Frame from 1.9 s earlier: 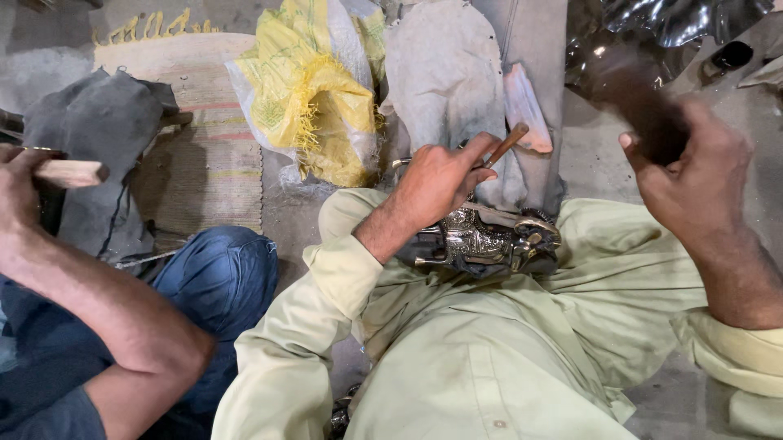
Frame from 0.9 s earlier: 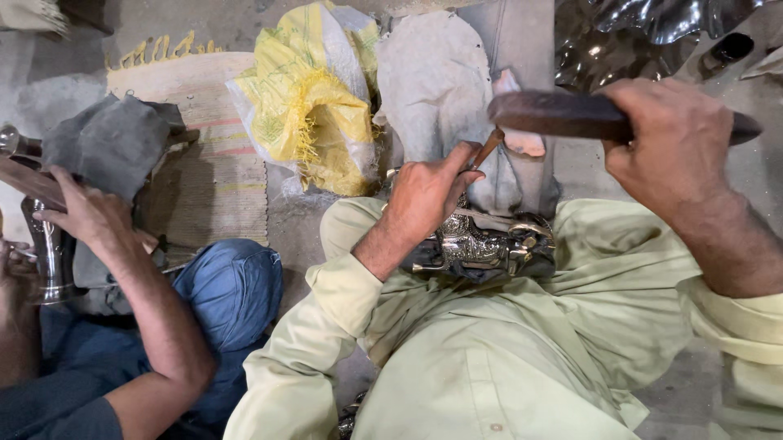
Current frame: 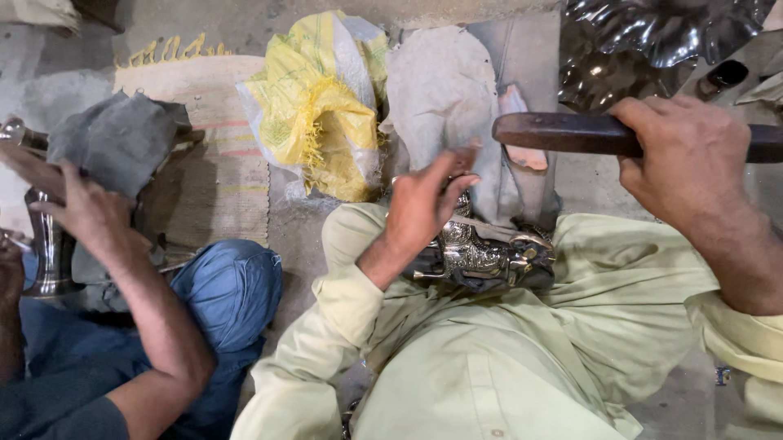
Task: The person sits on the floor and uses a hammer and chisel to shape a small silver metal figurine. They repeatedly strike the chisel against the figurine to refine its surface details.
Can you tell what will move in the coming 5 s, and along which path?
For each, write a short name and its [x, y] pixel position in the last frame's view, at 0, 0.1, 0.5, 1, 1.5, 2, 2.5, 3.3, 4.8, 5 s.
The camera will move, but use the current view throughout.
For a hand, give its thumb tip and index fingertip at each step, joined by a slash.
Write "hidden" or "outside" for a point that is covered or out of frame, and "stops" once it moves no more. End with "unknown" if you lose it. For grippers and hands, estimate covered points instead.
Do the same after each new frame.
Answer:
small chisel with orange-brown handle: [466, 160] [456, 159] [460, 169] [455, 171] [457, 168] [449, 168] [471, 162] [476, 156] [499, 157] [500, 157]
dark wooden mallet stick: [639, 137] [631, 142] [592, 117] [613, 95] [610, 90] [613, 97] [592, 106] [596, 97] [599, 139] [598, 139]
left hand: [479, 177]/[466, 158] [472, 175]/[454, 158] [466, 182]/[454, 161] [466, 181]/[452, 166] [465, 183]/[452, 167] [453, 177]/[437, 162] [472, 182]/[463, 160] [477, 179]/[467, 154] [486, 185]/[488, 152] [486, 184]/[490, 151]
right hand: [623, 146]/[622, 123] [614, 151]/[618, 130] [576, 125]/[592, 105] [585, 104]/[577, 92] [589, 105]/[584, 85] [604, 113]/[587, 91] [576, 129]/[589, 106] [580, 123]/[588, 102] [571, 160]/[584, 149] [576, 160]/[593, 145]

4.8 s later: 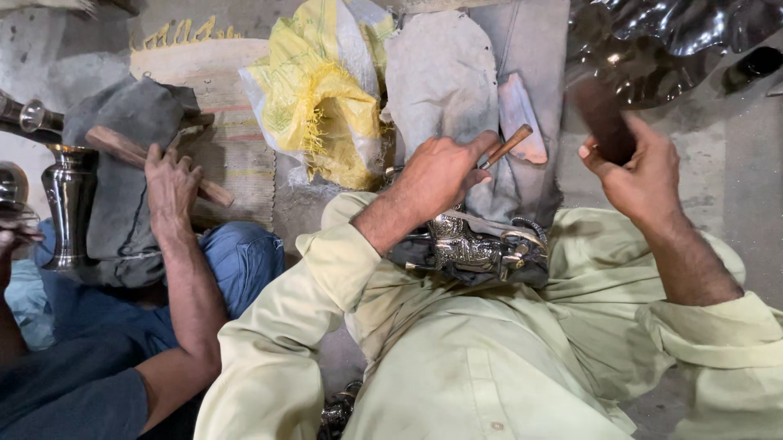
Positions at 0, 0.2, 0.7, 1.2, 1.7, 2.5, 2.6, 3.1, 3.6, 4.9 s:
small chisel with orange-brown handle: [503, 149] [503, 148] [504, 149] [503, 146] [475, 130] [515, 179] [515, 181] [515, 181] [516, 181] [501, 187]
dark wooden mallet stick: [612, 132] [612, 131] [636, 118] [627, 145] [588, 187] [592, 222] [586, 220] [614, 216] [591, 220] [606, 233]
left hand: [488, 177]/[491, 143] [488, 177]/[493, 142] [490, 176]/[498, 141] [490, 174]/[493, 139] [473, 168]/[470, 133] [481, 200]/[507, 175] [484, 200]/[507, 176] [485, 201]/[509, 175] [482, 200]/[506, 175] [478, 205]/[499, 180]
right hand: [581, 153]/[595, 142] [587, 153]/[605, 138] [597, 150]/[614, 139] [607, 152]/[618, 131] [558, 207]/[565, 193] [558, 227]/[577, 218] [570, 225]/[593, 214] [574, 222]/[595, 210] [569, 231]/[592, 214] [570, 252]/[592, 233]

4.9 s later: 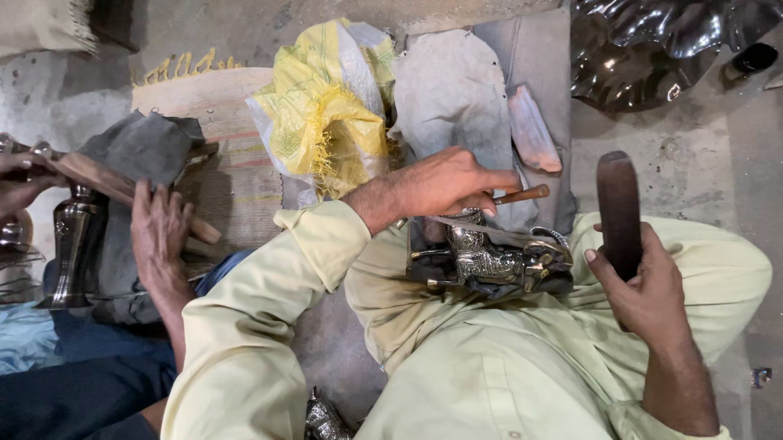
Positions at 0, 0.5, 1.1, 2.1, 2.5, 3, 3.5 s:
small chisel with orange-brown handle: [515, 197] [527, 195] [535, 199] [522, 198] [530, 202] stops
dark wooden mallet stick: [621, 235] [622, 243] [648, 251] [629, 246] [649, 234] [670, 235] [741, 258]
left hand: [493, 215]/[512, 190] [504, 209]/[531, 183] [509, 215]/[539, 189] [502, 215]/[528, 187] [496, 208]/[528, 190] [498, 211]/[529, 196] [501, 214]/[528, 195]
right hand: [587, 256]/[607, 235] [607, 248]/[637, 226] [621, 247]/[651, 235] [606, 258]/[633, 231] [649, 241]/[668, 223] [666, 249]/[682, 240] [667, 242]/[694, 239]

